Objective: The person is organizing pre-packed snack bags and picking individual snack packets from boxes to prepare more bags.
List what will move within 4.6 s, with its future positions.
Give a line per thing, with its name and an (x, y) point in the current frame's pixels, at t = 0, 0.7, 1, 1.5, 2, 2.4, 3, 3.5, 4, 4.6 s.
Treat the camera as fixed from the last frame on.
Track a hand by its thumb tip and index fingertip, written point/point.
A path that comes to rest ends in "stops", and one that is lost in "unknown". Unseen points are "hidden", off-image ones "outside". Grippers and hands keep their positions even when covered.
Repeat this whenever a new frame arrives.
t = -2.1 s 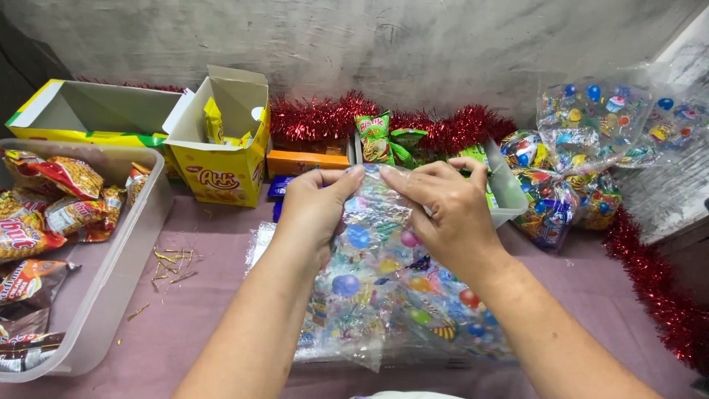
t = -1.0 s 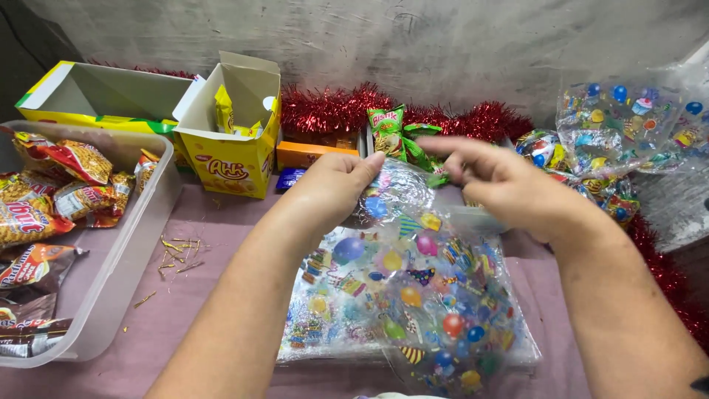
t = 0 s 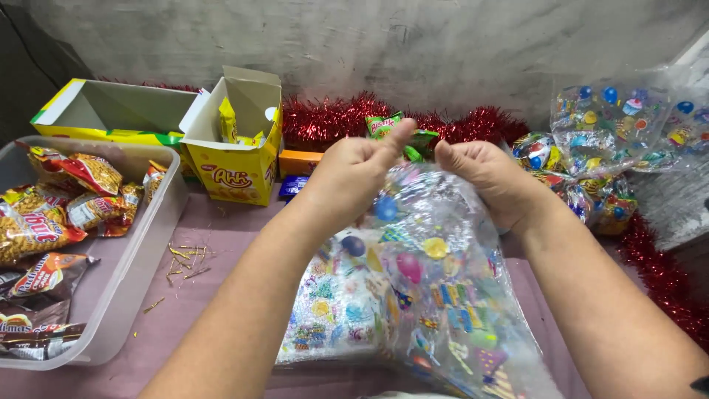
clear balloon-print plastic gift bag: (449, 283) (425, 302) (403, 289) (424, 280) (526, 169) (404, 171) (396, 187) (394, 188) (404, 174) (407, 178)
left hand: (407, 128)/(373, 185) (415, 191)/(400, 214) (388, 154)/(377, 192) (378, 128)/(382, 162) (354, 138)/(362, 140) (323, 161)/(321, 167) (335, 179)/(320, 172) (308, 168)/(305, 180) (294, 156)/(318, 170) (306, 151)/(325, 175)
right hand: (444, 146)/(448, 177) (415, 176)/(419, 192) (438, 186)/(436, 201) (418, 204)/(409, 218) (396, 249)/(374, 239) (407, 211)/(355, 227) (447, 192)/(405, 206) (400, 254)/(396, 240) (408, 260)/(405, 226) (405, 261)/(415, 231)

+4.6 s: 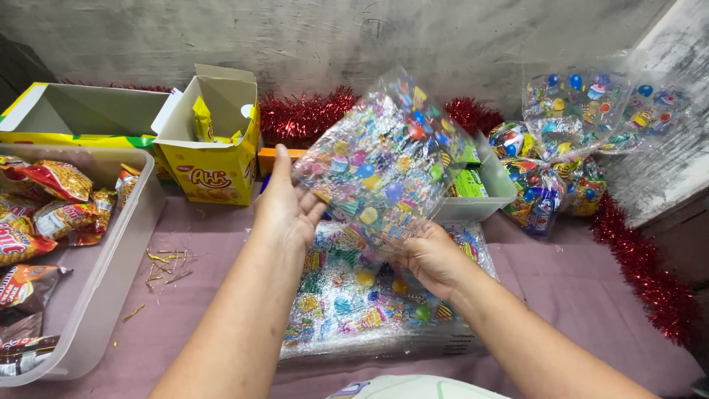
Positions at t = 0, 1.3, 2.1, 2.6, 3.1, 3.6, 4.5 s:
clear balloon-print plastic gift bag: (382, 164) (380, 161) (384, 163) (380, 189) (396, 169) (396, 175) (405, 169)
left hand: (280, 142)/(302, 166) (297, 156)/(302, 165) (311, 164)/(313, 177) (288, 166)/(298, 176) (298, 157)/(296, 170) (315, 158)/(305, 169) (297, 141)/(300, 155)
right hand: (386, 245)/(394, 216) (401, 210)/(418, 209) (414, 210)/(423, 211) (410, 222)/(408, 221) (407, 225)/(406, 217) (411, 223)/(412, 217) (413, 231)/(419, 228)

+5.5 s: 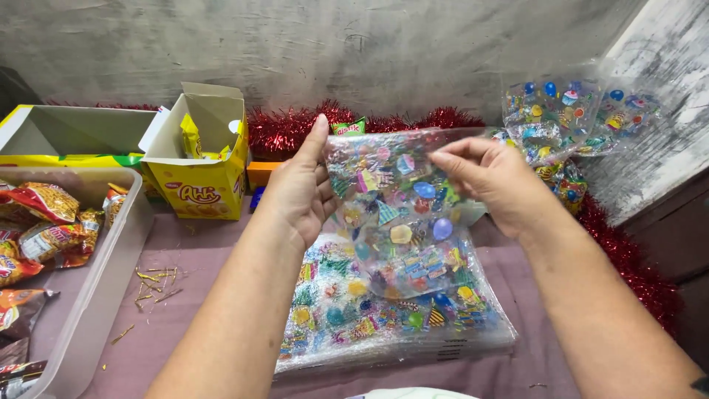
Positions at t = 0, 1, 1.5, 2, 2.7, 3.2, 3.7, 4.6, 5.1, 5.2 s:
clear balloon-print plastic gift bag: (404, 205) (386, 163) (380, 165) (374, 178) (405, 188) (391, 260) (375, 256) (378, 240) (380, 248) (386, 248)
left hand: (328, 117)/(337, 149) (341, 214)/(336, 214) (345, 229)/(329, 231) (340, 206)/(333, 220) (349, 174)/(339, 177) (344, 214)/(339, 202) (318, 161)/(320, 180) (328, 160)/(303, 169) (344, 235)/(337, 201) (349, 231)/(338, 197)
right hand: (434, 157)/(433, 157) (414, 208)/(416, 207) (417, 208)/(421, 205) (410, 227)/(419, 219) (457, 128)/(441, 135) (430, 178)/(428, 190) (428, 175)/(432, 186) (424, 183)/(428, 178) (412, 184)/(416, 191) (409, 191)/(416, 193)

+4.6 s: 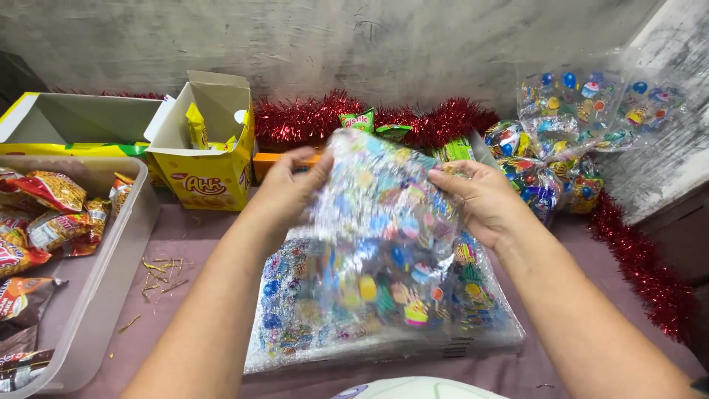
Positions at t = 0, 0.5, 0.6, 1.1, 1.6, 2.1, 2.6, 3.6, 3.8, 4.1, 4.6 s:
clear balloon-print plastic gift bag: (385, 233) (388, 241) (394, 242) (400, 248) (377, 230) (384, 209) (370, 163) (370, 180) (377, 182) (417, 224) (407, 229)
left hand: (337, 150)/(311, 157) (351, 227)/(344, 192) (357, 223)/(346, 188) (340, 220)/(334, 168) (326, 202)/(319, 172) (325, 177)/(321, 175) (302, 154)/(297, 146) (317, 187)/(314, 181) (325, 182)/(320, 176) (341, 183)/(346, 182) (343, 186)/(351, 182)
right hand: (436, 175)/(440, 169) (423, 176)/(426, 183) (420, 183)/(427, 186) (430, 188)/(433, 177) (433, 225)/(435, 209) (481, 151)/(461, 171) (481, 141)/(451, 162) (420, 210)/(425, 205) (461, 185)/(472, 155) (513, 87)/(473, 126) (468, 132)/(461, 168)

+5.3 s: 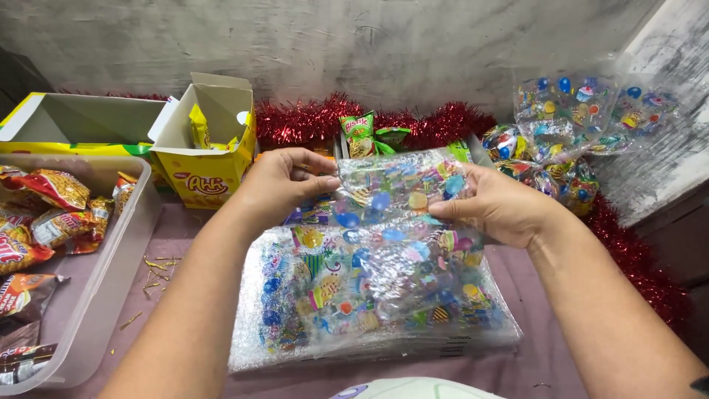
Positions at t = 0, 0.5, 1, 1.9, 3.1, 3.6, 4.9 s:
clear balloon-print plastic gift bag: (393, 238) (393, 232) (408, 231) (406, 234) (403, 242) (401, 244) (405, 234)
left hand: (334, 188)/(334, 171) (337, 183)/(342, 174) (346, 183)/(354, 174) (354, 181)/(361, 167) (344, 179)/(352, 144) (339, 181)/(337, 176) (338, 190)/(337, 187)
right hand: (435, 211)/(428, 178) (437, 216)/(426, 175) (466, 145)/(433, 175) (472, 149)/(455, 157) (458, 150)/(443, 155) (451, 155)/(446, 157) (466, 148)/(456, 163)

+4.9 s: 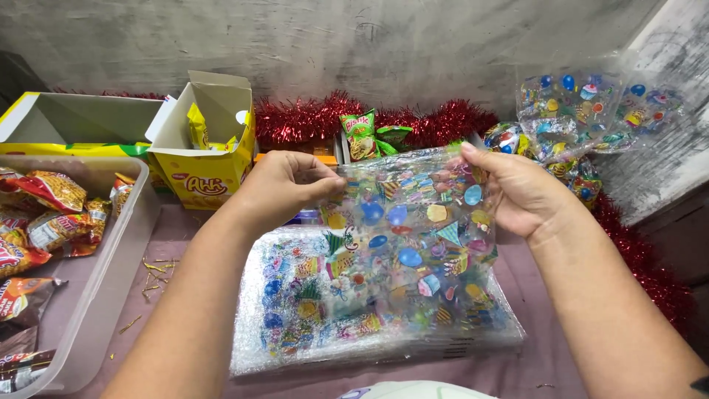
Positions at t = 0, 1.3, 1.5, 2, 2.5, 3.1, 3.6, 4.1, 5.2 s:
clear balloon-print plastic gift bag: (408, 233) (427, 139) (425, 128) (414, 135) (396, 133) (397, 134) (387, 135) (376, 149) (426, 111)
left hand: (340, 188)/(338, 185) (345, 170)/(309, 178) (389, 178)/(403, 201) (376, 171)/(365, 178) (357, 167)/(360, 179) (362, 162)/(360, 177) (327, 147)/(329, 160) (303, 129)/(298, 140) (335, 89)/(357, 95)
right hand: (469, 145)/(458, 160) (489, 151)/(486, 152) (480, 152)/(477, 153) (431, 174)/(434, 173) (450, 167)/(502, 161) (459, 154)/(472, 156) (453, 163)/(463, 163) (451, 168)/(461, 167) (522, 115)/(528, 70)

